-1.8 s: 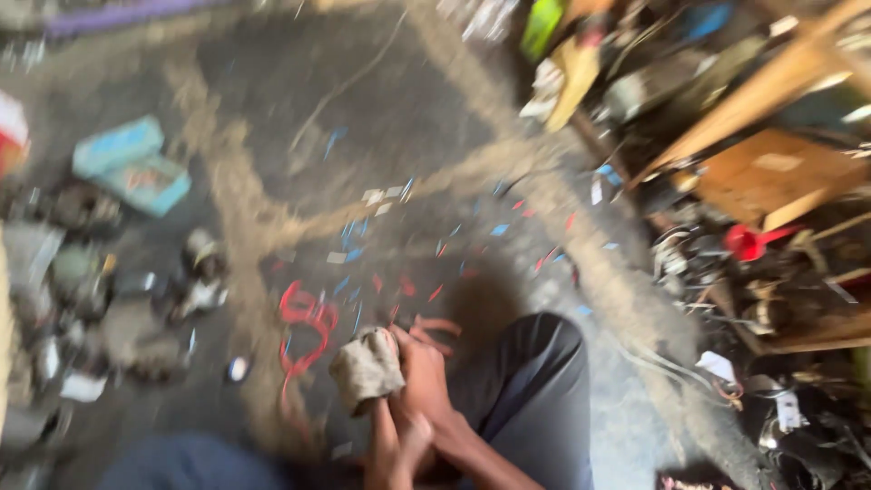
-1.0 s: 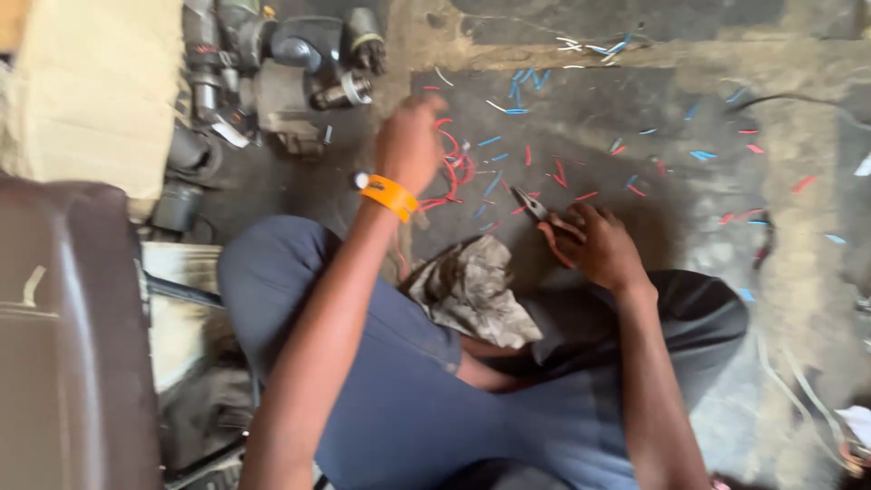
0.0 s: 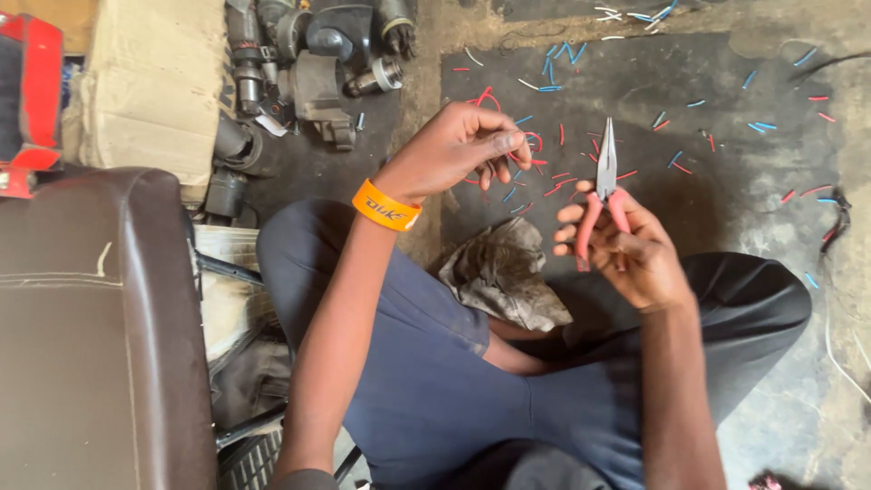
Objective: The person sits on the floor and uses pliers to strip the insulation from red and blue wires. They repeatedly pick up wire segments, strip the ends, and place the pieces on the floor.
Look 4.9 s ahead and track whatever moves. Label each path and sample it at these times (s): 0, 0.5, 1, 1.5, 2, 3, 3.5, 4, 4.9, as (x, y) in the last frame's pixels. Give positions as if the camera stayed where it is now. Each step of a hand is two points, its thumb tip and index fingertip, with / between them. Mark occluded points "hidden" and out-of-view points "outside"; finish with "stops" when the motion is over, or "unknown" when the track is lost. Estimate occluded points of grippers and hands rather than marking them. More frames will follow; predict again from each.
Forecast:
red-handled needle-nose pliers: (606, 191) (576, 191) (610, 191) (589, 194) (611, 195) (727, 221) (684, 206) (695, 199) (737, 214)
long red wire: (490, 109) (490, 109) (490, 109) (505, 155) (567, 177) (525, 155) (493, 209) (593, 247) (587, 218)
short red wire: (517, 155) (477, 224) (419, 183) (377, 154) stops
left hand: (520, 141)/(524, 164) (523, 149)/(512, 180) (453, 173)/(431, 152) (489, 133)/(483, 133) (530, 159)/(535, 167) (323, 140)/(327, 139) (546, 264)/(545, 220) (564, 247)/(577, 259) (557, 230)/(555, 223)
right hand: (601, 247)/(588, 197) (536, 224)/(549, 200) (586, 195)/(592, 192) (565, 199)/(568, 197) (567, 214)/(587, 211) (737, 193)/(749, 200) (666, 194)/(680, 200) (672, 186)/(687, 188) (713, 191)/(730, 198)

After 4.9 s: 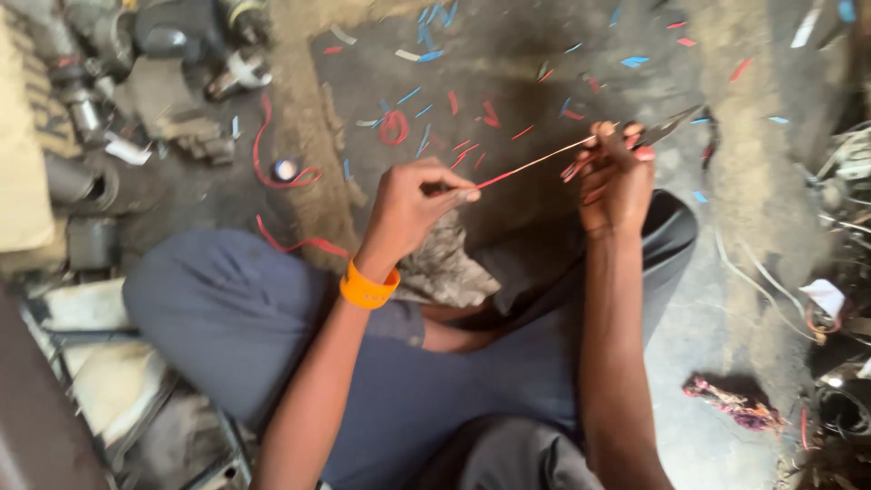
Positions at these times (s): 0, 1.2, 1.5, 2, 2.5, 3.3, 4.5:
red-handled needle-nose pliers: (634, 144) (621, 148) (567, 158) (444, 191) (449, 175) stops
long red wire: (487, 182) (457, 173) (391, 179) (399, 161) (430, 155) (433, 167) (441, 167)
left hand: (470, 196)/(466, 190) (436, 181)/(434, 182) (388, 147)/(384, 148) (387, 137)/(391, 138) (425, 153)/(424, 156) (428, 167)/(427, 168) (435, 170)/(436, 164)
right hand: (609, 126)/(625, 130) (608, 127)/(624, 127) (565, 164)/(568, 157) (456, 227)/(431, 206) (449, 196)/(444, 184) (448, 209)/(444, 165) (447, 198)/(447, 174)

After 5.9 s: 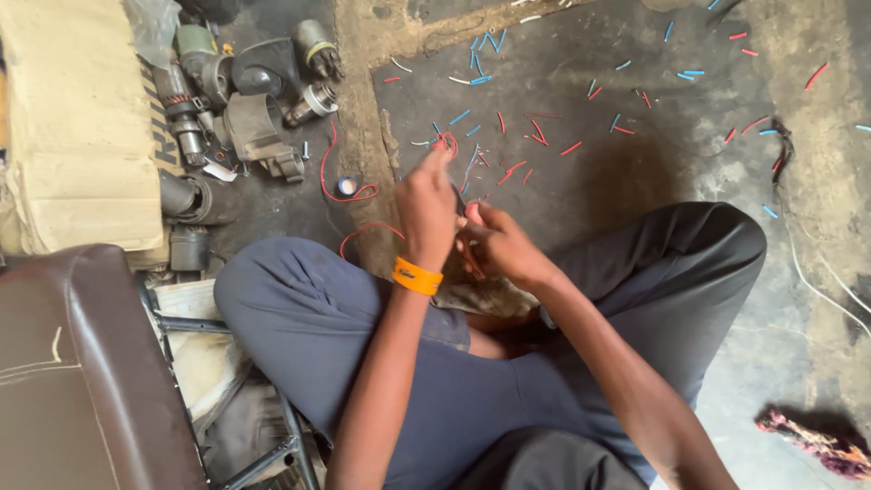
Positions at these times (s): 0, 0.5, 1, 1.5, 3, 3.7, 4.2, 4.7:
red-handled needle-nose pliers: (464, 215) (506, 180) (517, 181) (525, 181) (479, 170) (506, 185) (515, 177) (560, 161)
long red wire: (456, 184) (499, 167) (504, 177) (506, 182) (458, 136) (489, 182) (494, 181) (476, 180)
left hand: (440, 162)/(440, 141) (493, 177)/(489, 173) (511, 190)/(491, 190) (514, 183)/(490, 201) (475, 150)/(471, 121) (499, 194)/(487, 188) (508, 181)/(474, 196) (501, 187)/(459, 200)
right hand: (460, 220)/(466, 233) (507, 196)/(518, 197) (513, 200)/(522, 213) (518, 196)/(526, 205) (479, 196)/(483, 165) (508, 204)/(503, 188) (510, 196)/(509, 175) (548, 172)/(549, 146)

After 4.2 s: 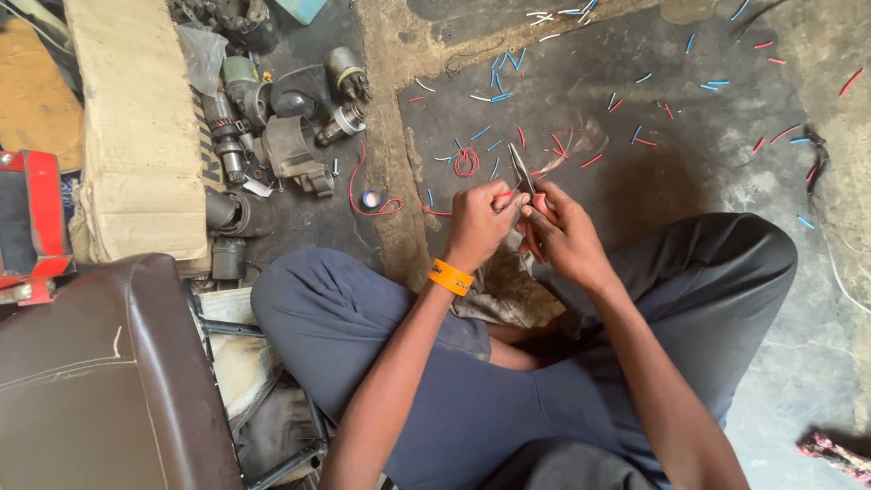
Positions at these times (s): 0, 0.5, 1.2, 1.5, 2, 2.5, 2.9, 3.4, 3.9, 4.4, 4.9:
red-handled needle-nose pliers: (529, 191) (575, 174) (541, 198) (515, 212) (525, 205) (563, 179) (535, 193) (525, 201) stops
long red wire: (509, 195) (494, 194) (461, 174) (476, 179) (476, 167) (475, 158) (495, 197) (499, 185) (502, 193) (500, 198) (496, 201)
left hand: (523, 194)/(490, 209) (517, 200)/(477, 213) (469, 194)/(468, 182) (486, 199)/(486, 178) (483, 175)/(489, 162) (387, 168)/(362, 141) (496, 177)/(497, 172) (501, 183)/(501, 181) (511, 193)/(507, 195) stops
right hand: (525, 208)/(524, 188) (563, 185)/(565, 161) (544, 209)/(532, 189) (521, 232)/(518, 205) (523, 221)/(529, 212) (556, 200)/(561, 174) (532, 212)/(532, 185) (530, 220)/(528, 196) (521, 221)/(524, 199) stops

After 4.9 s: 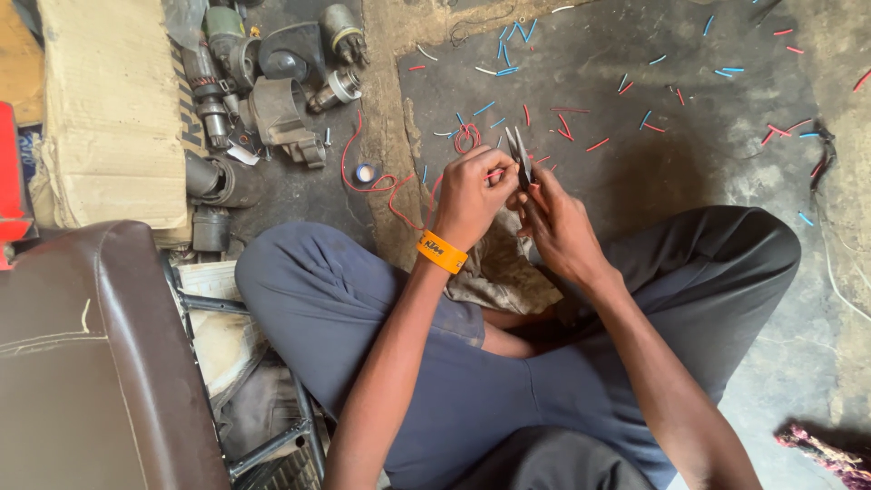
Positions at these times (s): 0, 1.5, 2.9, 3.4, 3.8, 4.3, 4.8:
red-handled needle-nose pliers: (525, 176) (543, 164) (553, 156) (523, 155) (546, 160) (530, 175) (534, 174)
long red wire: (498, 174) (521, 159) (529, 153) (485, 145) (518, 159) (509, 175) (514, 172)
left hand: (515, 167)/(510, 166) (532, 162)/(526, 165) (521, 153)/(536, 163) (513, 148)/(513, 130) (526, 163)/(523, 154) (524, 181)/(503, 182) (523, 180)/(493, 189)
right hand: (524, 198)/(522, 170) (543, 185)/(541, 179) (546, 179)/(550, 148) (518, 179)/(525, 152) (547, 190)/(554, 154) (537, 195)/(528, 160) (534, 192)/(525, 170)

